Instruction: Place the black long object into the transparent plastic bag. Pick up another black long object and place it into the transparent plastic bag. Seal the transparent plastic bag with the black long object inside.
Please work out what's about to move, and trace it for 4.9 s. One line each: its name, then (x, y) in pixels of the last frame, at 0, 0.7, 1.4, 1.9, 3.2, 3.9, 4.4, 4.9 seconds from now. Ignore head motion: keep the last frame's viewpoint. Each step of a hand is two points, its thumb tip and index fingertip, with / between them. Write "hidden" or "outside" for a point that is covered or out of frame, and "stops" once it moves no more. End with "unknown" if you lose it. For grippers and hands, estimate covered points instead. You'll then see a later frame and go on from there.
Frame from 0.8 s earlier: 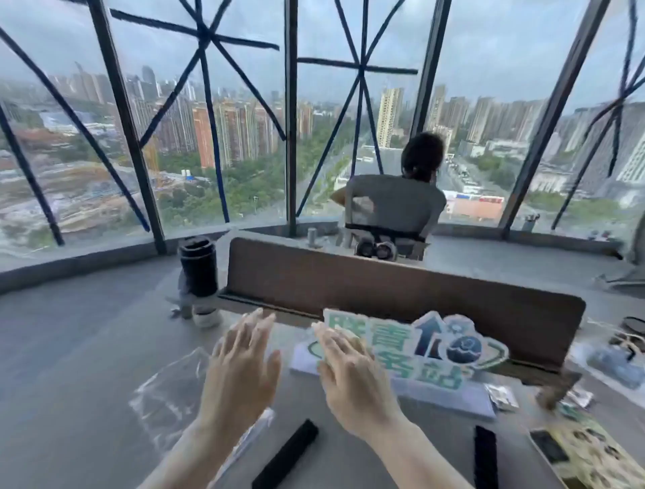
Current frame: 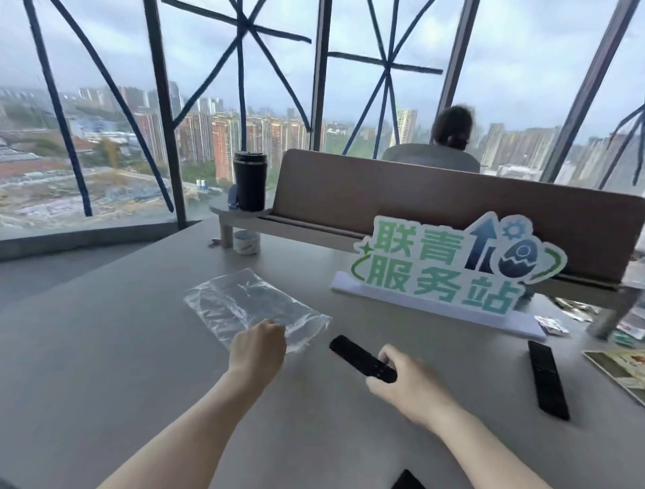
transparent plastic zip bag: (252, 308) (327, 364) (395, 412) (388, 402) (368, 426) outside outside outside
long black remote control: (408, 481) (408, 481) (378, 363) hidden hidden hidden hidden hidden
long black remote control: (548, 378) (548, 378) (548, 378) (539, 368) (356, 412) hidden hidden hidden
left hand: (275, 338)/(276, 347) (325, 345)/(336, 329) (421, 373)/(427, 365) (410, 400)/(390, 415) (363, 462)/(369, 427) (436, 316)/(442, 298) (476, 310)/(483, 326) (522, 287)/(538, 310)
right hand: (367, 380)/(383, 374) (440, 473)/(455, 480) (464, 405)/(450, 407) (548, 384)/(569, 405) (455, 401)/(439, 400) (644, 344)/(644, 355) (617, 353)/(599, 300) (564, 308)/(570, 313)

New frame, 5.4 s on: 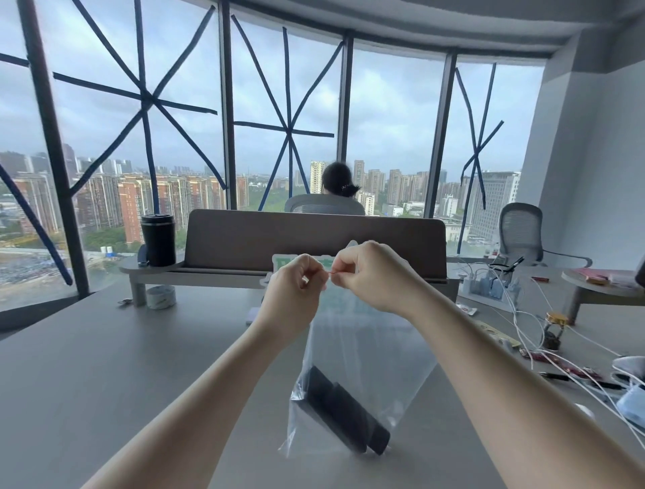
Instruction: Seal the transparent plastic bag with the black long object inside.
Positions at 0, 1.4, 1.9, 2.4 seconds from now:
transparent plastic zip bag: (358, 363) (275, 347) (218, 299) (188, 333)
left hand: (319, 273)/(323, 285) (214, 260)/(220, 264) (160, 247)/(167, 244) (125, 340)/(130, 340)
right hand: (332, 274)/(335, 284) (337, 275)/(361, 288) (256, 233)/(260, 247) (213, 346)/(213, 355)

